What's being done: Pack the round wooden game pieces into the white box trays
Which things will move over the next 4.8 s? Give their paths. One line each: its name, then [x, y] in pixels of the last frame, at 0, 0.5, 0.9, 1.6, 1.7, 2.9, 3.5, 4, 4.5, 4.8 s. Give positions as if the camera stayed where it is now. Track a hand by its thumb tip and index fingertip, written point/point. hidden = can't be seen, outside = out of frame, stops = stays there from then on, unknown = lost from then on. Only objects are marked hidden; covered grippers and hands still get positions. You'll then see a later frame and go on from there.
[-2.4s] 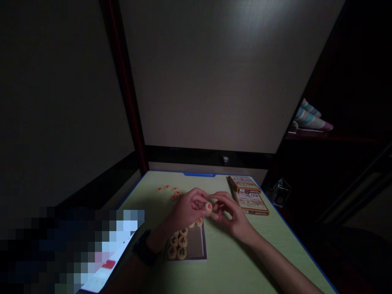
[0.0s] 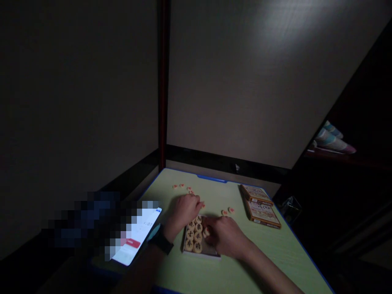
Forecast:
round wooden piece with red character: hidden hidden hidden hidden hidden hidden hidden hidden [217, 205] [218, 214]
round wooden piece with red character: [231, 210] [231, 210] [231, 210] [231, 210] [231, 210] [232, 208] [228, 207] [223, 206] [231, 210] [224, 216]
left hand: [201, 203]/[198, 208] [199, 203]/[195, 207] [199, 205]/[195, 209] [198, 206]/[196, 209] [198, 206]/[196, 209] [194, 200]/[192, 205] [193, 194]/[193, 196] [215, 205]/[218, 205] [218, 207]/[221, 207] [220, 221]/[221, 212]
right hand: [213, 239]/[207, 234] [212, 238]/[206, 225] [212, 236]/[206, 226] [215, 236]/[210, 227] [216, 238]/[208, 228] [233, 210]/[229, 213] [223, 213]/[220, 212] [223, 212]/[219, 201] [228, 215]/[227, 206] [220, 223]/[222, 212]

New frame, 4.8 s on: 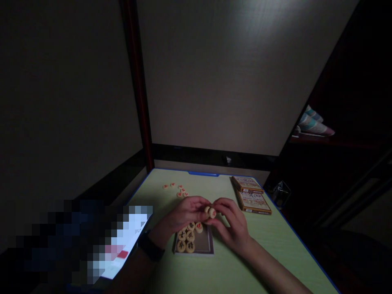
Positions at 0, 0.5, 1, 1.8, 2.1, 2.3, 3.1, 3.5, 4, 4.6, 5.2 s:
round wooden piece with red character: [208, 210] [207, 212] [206, 224] hidden hidden hidden hidden [207, 225] stops
left hand: [209, 218]/[211, 207] [209, 220]/[208, 208] [196, 189]/[194, 191] [199, 199]/[198, 197] [199, 234]/[203, 214] [199, 236]/[204, 217] [201, 244]/[204, 215] [185, 192]/[187, 188] [176, 197]/[182, 195] [173, 198]/[180, 196] [201, 195]/[198, 198]
right hand: [210, 220]/[211, 208] [208, 222]/[205, 210] [207, 229]/[201, 221] [210, 232]/[200, 222] [210, 230]/[203, 222] [210, 229]/[203, 221] [210, 231]/[205, 223] [208, 204]/[206, 200] [187, 193]/[184, 193] [185, 191]/[183, 193] [199, 199]/[194, 195]

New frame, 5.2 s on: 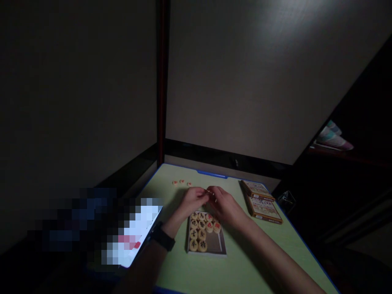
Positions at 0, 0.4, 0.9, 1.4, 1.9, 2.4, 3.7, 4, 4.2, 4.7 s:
round wooden piece with red character: [207, 193] [212, 209] [211, 238] stops
left hand: [213, 195]/[210, 197] [219, 221]/[216, 209] [213, 203]/[210, 200] [214, 206]/[211, 201] [212, 203]/[210, 200] [191, 190]/[192, 191] [187, 194]/[187, 193] [190, 195]/[187, 194] [187, 197]/[189, 191] unknown
right hand: [210, 199]/[206, 194] [216, 224]/[211, 218] [213, 246]/[207, 236] [211, 248]/[207, 240] [215, 243]/[210, 236] [215, 239]/[212, 237] [207, 189]/[202, 187] [194, 185]/[188, 182] [190, 187]/[187, 187] [203, 195]/[200, 191]

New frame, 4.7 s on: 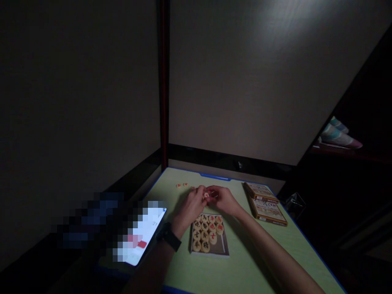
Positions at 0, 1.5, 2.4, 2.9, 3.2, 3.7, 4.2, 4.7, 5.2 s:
round wooden piece with red character: hidden [211, 201] [220, 220] [221, 233] [219, 237] stops
round wooden piece with red character: [214, 196] [218, 238] [221, 239] hidden hidden hidden hidden hidden hidden
right hand: [205, 198]/[202, 193] [220, 242]/[213, 233] [222, 226]/[217, 217] [220, 242]/[219, 231] [220, 248]/[214, 228] [221, 248]/[215, 232] [222, 247]/[214, 228] [208, 208]/[203, 204] [199, 189]/[196, 190]

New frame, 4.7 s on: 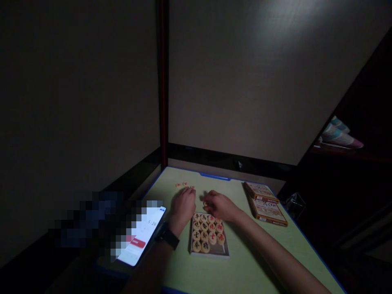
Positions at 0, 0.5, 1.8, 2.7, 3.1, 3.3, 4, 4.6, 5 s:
round wooden piece with red character: [205, 203] hidden [231, 219] stops
round wooden piece with red character: hidden [193, 186] hidden [238, 211] stops
round wooden piece with red character: [184, 184] hidden hidden [201, 196] stops
left hand: [189, 198]/[196, 192] [184, 194]/[186, 184] [191, 198]/[201, 195] [199, 197]/[197, 197] [199, 196]/[198, 195] [200, 196]/[198, 196] [200, 196]/[198, 197] [200, 197]/[199, 198] [197, 194]/[199, 192]
right hand: [208, 208]/[203, 204] [199, 189]/[196, 190] [233, 212]/[231, 214] [226, 251]/[232, 259] [227, 251]/[234, 259] [224, 253]/[229, 260] [215, 254]/[215, 264] [219, 257]/[230, 270] [213, 254]/[211, 262]

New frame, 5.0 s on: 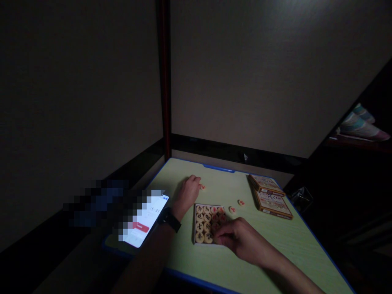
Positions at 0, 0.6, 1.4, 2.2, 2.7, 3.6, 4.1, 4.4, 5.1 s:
round wooden piece with red character: [202, 186] [210, 191] [225, 202] [232, 203] [229, 213] [224, 234] [224, 237] [224, 240] [226, 239]
round wooden piece with red character: hidden hidden hidden [218, 195] [217, 192] [216, 191] [216, 190] [216, 191] [219, 207]
left hand: [200, 185]/[202, 183] [205, 191]/[207, 190] [229, 213]/[224, 198] [224, 206]/[219, 193] [224, 202]/[218, 191] [224, 201]/[217, 191] [224, 199]/[218, 191] [224, 201]/[218, 191] [225, 230]/[223, 215]
right hand: [215, 242]/[212, 249] [227, 205]/[224, 212] [227, 208]/[222, 199] [231, 205]/[231, 205] [223, 218]/[232, 219] [216, 250]/[222, 235] [216, 258]/[219, 236] [223, 264]/[229, 251] [224, 224]/[215, 215]

